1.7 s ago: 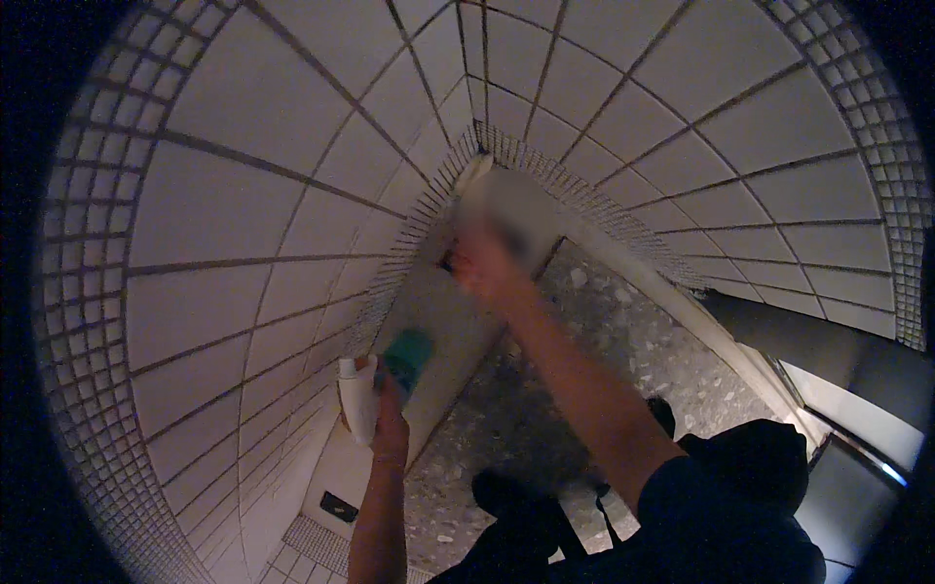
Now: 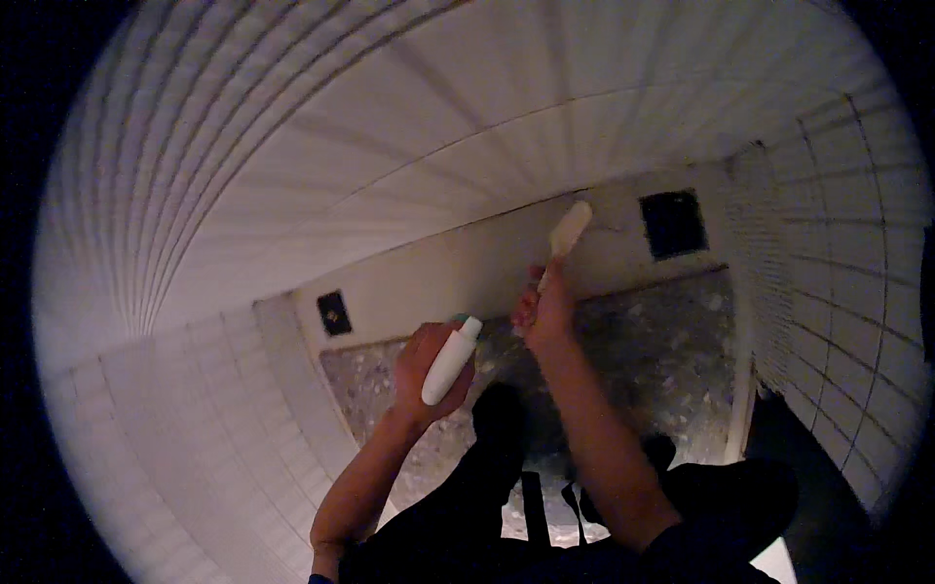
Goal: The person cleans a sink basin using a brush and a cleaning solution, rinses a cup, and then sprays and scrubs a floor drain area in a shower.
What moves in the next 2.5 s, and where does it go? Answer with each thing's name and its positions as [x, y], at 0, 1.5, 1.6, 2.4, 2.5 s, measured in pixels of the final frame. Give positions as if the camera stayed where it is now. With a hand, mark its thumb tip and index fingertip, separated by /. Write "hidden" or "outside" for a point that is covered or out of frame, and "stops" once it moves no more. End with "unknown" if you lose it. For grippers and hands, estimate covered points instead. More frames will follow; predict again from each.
teal spray bottle with white trigger head: [453, 358] [346, 382] [347, 379] [316, 396] [318, 396]
cream long-handled scrub brush: [564, 241] [387, 334] [387, 334] [368, 281] [370, 280]
left hand: [465, 358]/[460, 328] [318, 370]/[326, 365] [317, 367]/[326, 361] [324, 402]/[307, 387] [328, 404]/[310, 389]
right hand: [559, 256]/[533, 272] [407, 377]/[445, 359] [411, 389]/[449, 364] [375, 296]/[413, 311] [376, 291]/[414, 309]

